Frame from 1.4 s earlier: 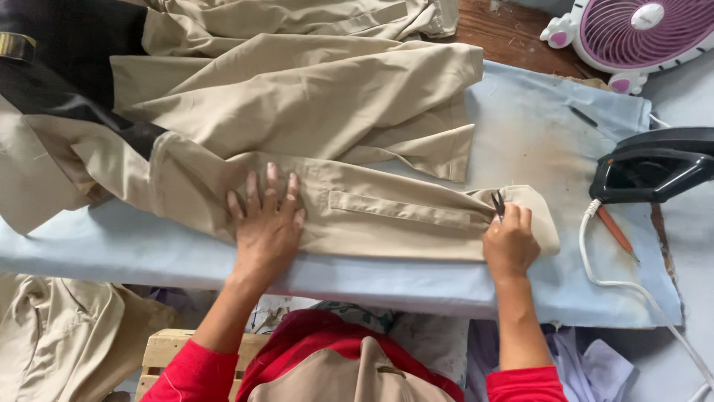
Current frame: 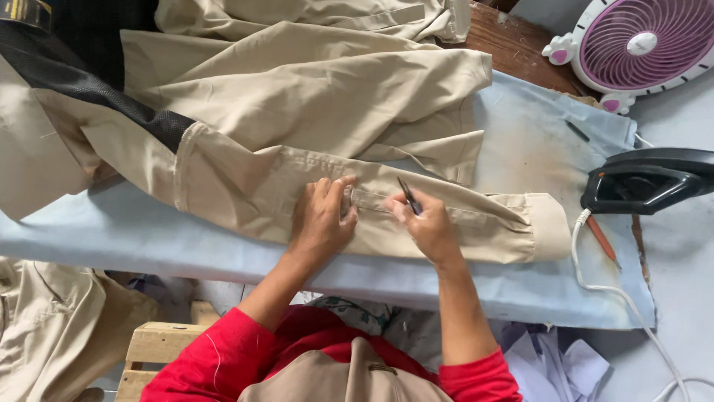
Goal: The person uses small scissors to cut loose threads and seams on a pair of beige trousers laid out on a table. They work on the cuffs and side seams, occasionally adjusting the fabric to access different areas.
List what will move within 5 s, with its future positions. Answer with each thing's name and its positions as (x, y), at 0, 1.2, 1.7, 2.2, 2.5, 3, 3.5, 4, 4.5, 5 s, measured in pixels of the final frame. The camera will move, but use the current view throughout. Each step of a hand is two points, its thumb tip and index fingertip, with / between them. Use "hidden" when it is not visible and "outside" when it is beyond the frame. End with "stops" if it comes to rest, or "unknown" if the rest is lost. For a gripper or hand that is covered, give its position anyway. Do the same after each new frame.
small black thread snips: (409, 198) (409, 203) (416, 209) (367, 202) (383, 193) (397, 219) (377, 211) (377, 210) (391, 196) (397, 214)
beige garment with black lining: (254, 140) (258, 134) (260, 133) (254, 133) (254, 133) (254, 127) stops
left hand: (351, 210)/(353, 180) (364, 211)/(359, 213) (355, 197)/(359, 186) (348, 189)/(350, 186) (352, 192)/(350, 188) (359, 177)/(362, 173) (354, 182)/(356, 176) (359, 182)/(360, 175) (364, 207)/(362, 185) (356, 215)/(359, 209)
right hand: (388, 205)/(388, 203) (393, 201)/(387, 204) (399, 208)/(392, 209) (363, 209)/(367, 202) (369, 201)/(368, 201) (393, 227)/(383, 233) (375, 220)/(369, 224) (376, 219)/(368, 231) (375, 197)/(371, 196) (372, 218)/(375, 226)

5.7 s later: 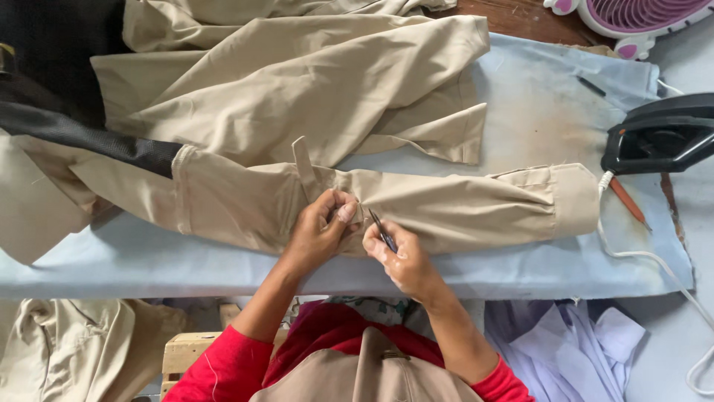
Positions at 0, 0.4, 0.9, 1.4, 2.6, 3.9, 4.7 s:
small black thread snips: (383, 232) (390, 237) (376, 231) (382, 216) (565, 216) (461, 222) (442, 230)
beige garment with black lining: (243, 137) (246, 140) (245, 138) (247, 137) (256, 145) (266, 123) (267, 126)
left hand: (352, 205)/(354, 206) (347, 197)/(350, 199) (351, 199)/(352, 199) (350, 200)/(353, 201) (322, 296)/(316, 290) (403, 249)/(401, 219) (392, 229)/(385, 211)
right hand: (367, 239)/(364, 247) (380, 244)/(385, 242) (368, 235)/(373, 237) (361, 215)/(375, 204) (550, 211)/(589, 204) (440, 218)/(437, 214) (414, 232)/(415, 232)

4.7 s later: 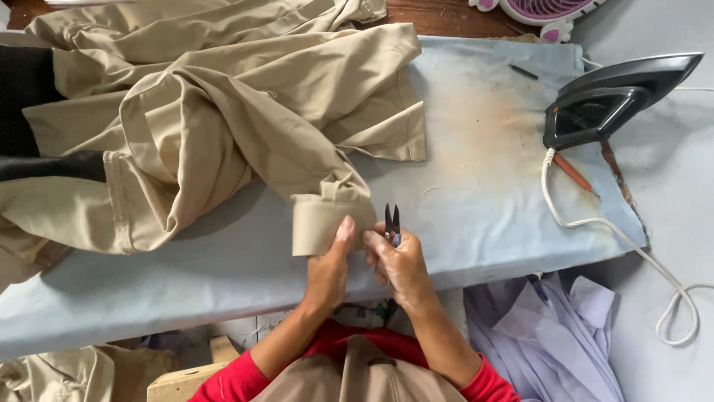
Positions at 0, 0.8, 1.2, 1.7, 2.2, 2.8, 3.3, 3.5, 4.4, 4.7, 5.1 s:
small black thread snips: (393, 226) (389, 135) (376, 136) (388, 133) (391, 136) (388, 134) (386, 132) (387, 132) (383, 137) stops
beige garment with black lining: (206, 151) (202, 143) (206, 143) (214, 144) (219, 140) (223, 132) (222, 137) stops
left hand: (348, 232)/(341, 217) (337, 135)/(320, 137) (347, 131)/(327, 136) (344, 115)/(334, 125) (344, 112)/(349, 113) (346, 116)/(345, 112) (352, 120)/(348, 114) (359, 122)/(345, 119) (356, 117)/(342, 117) stops
right hand: (366, 231)/(368, 232) (377, 133)/(372, 137) (364, 129)/(365, 128) (376, 133)/(373, 136) (387, 142)/(389, 130) (386, 139)/(387, 130) (385, 138)/(385, 129) (383, 135)/(384, 129) (378, 139)/(379, 132) stops

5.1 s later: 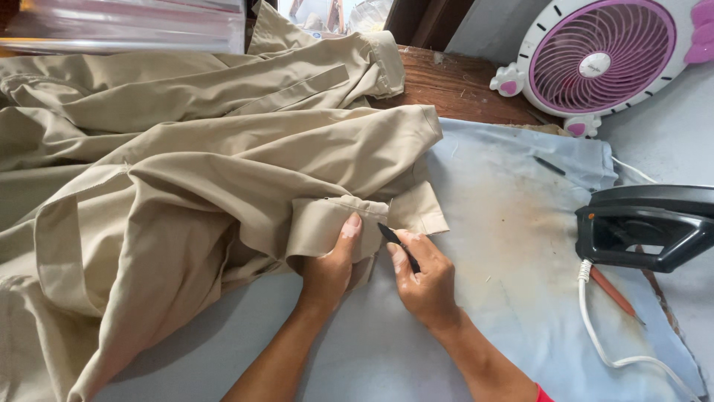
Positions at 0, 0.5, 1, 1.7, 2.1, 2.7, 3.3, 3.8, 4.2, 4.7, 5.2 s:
small black thread snips: (396, 243) (394, 245) (412, 256) (433, 242) (436, 236) (434, 244) (440, 255) (428, 256) (450, 236) (429, 250) (419, 251)
beige garment with black lining: (182, 236) (180, 234) (190, 236) (192, 234) (193, 234) (199, 234) (212, 234) stops
left hand: (360, 214)/(343, 208) (358, 213)/(344, 206) (394, 235)/(369, 223) (388, 225)/(368, 220) (388, 220)/(370, 216) (393, 227)/(381, 238) (414, 269)/(406, 280) (395, 253)/(395, 234) (387, 234)/(380, 229) (388, 239)/(386, 227) (386, 231)/(373, 219)
right hand: (390, 245)/(392, 237) (386, 248)/(389, 239) (392, 247)/(394, 243) (409, 237)/(403, 237) (417, 229)/(402, 236) (414, 248)/(417, 212) (408, 245)/(405, 231) (418, 246)/(411, 244) (430, 231)/(422, 236) (404, 234)/(405, 226) (404, 243)/(401, 243)

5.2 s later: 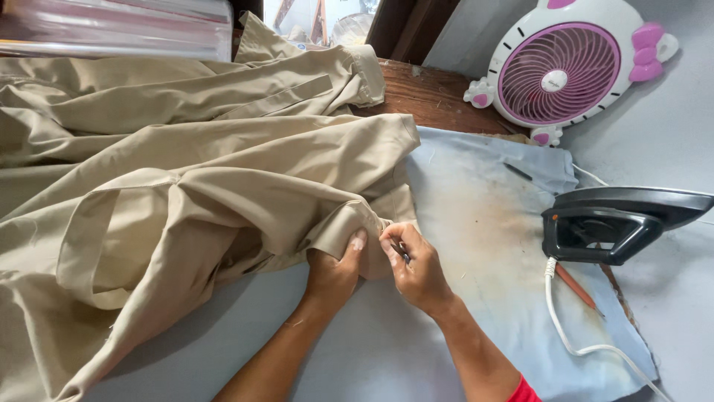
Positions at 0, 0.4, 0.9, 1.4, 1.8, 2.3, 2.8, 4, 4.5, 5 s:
small black thread snips: (399, 249) (393, 235) (395, 235) (397, 237) (397, 236) (398, 236) (401, 236) (392, 294) (418, 236) (413, 233)
left hand: (368, 230)/(356, 219) (363, 215)/(354, 210) (353, 216)/(349, 209) (363, 217)/(355, 213) (371, 220)/(357, 216) (370, 224)/(358, 219) (367, 220)/(355, 215) (363, 222)/(360, 216) (330, 206)/(348, 205) (388, 253)/(378, 250)
right hand: (385, 242)/(382, 242) (392, 240)/(392, 232) (388, 240)/(397, 231) (389, 236)/(395, 235) (388, 235)/(394, 234) (389, 235)/(397, 234) (393, 237)/(403, 234) (364, 289)/(370, 299) (392, 234)/(389, 214) (390, 231)/(385, 219)

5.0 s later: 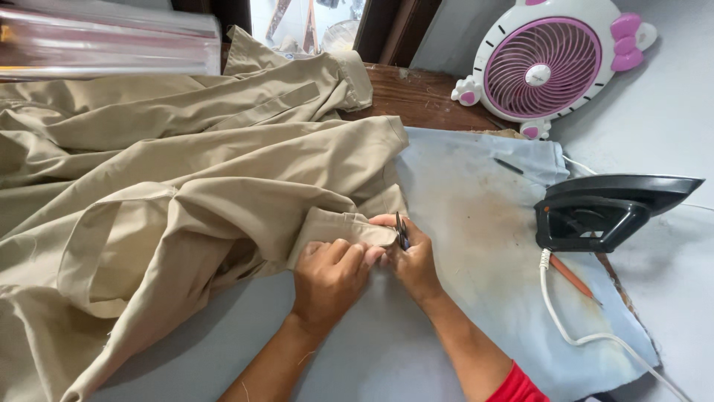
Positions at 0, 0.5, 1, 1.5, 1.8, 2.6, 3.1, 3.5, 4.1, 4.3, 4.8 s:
small black thread snips: (402, 231) (400, 229) (404, 240) (378, 269) (391, 239) (386, 238) (411, 236) (414, 229) (413, 238) (403, 254) (401, 260)
beige garment with black lining: (201, 241) (206, 243) (206, 244) (207, 243) (211, 242) (209, 242) (208, 242) (209, 245) (218, 247) stops
left hand: (376, 252)/(367, 249) (336, 216)/(346, 230) (382, 240)/(383, 221) (344, 220)/(355, 215) (339, 218)/(356, 219) (346, 223)/(357, 219) (353, 227)/(364, 226) (397, 279)/(389, 226) (363, 231)/(373, 221) (376, 242)/(389, 233) (361, 235)/(373, 250)
right hand: (379, 230)/(375, 219) (379, 228)/(381, 221) (385, 232)/(384, 234) (352, 265)/(356, 264) (385, 242)/(391, 237) (379, 238)/(384, 237) (388, 232)/(395, 215) (400, 225)/(390, 225) (393, 228)/(397, 221) (381, 238)/(384, 231) (391, 244)/(389, 249)

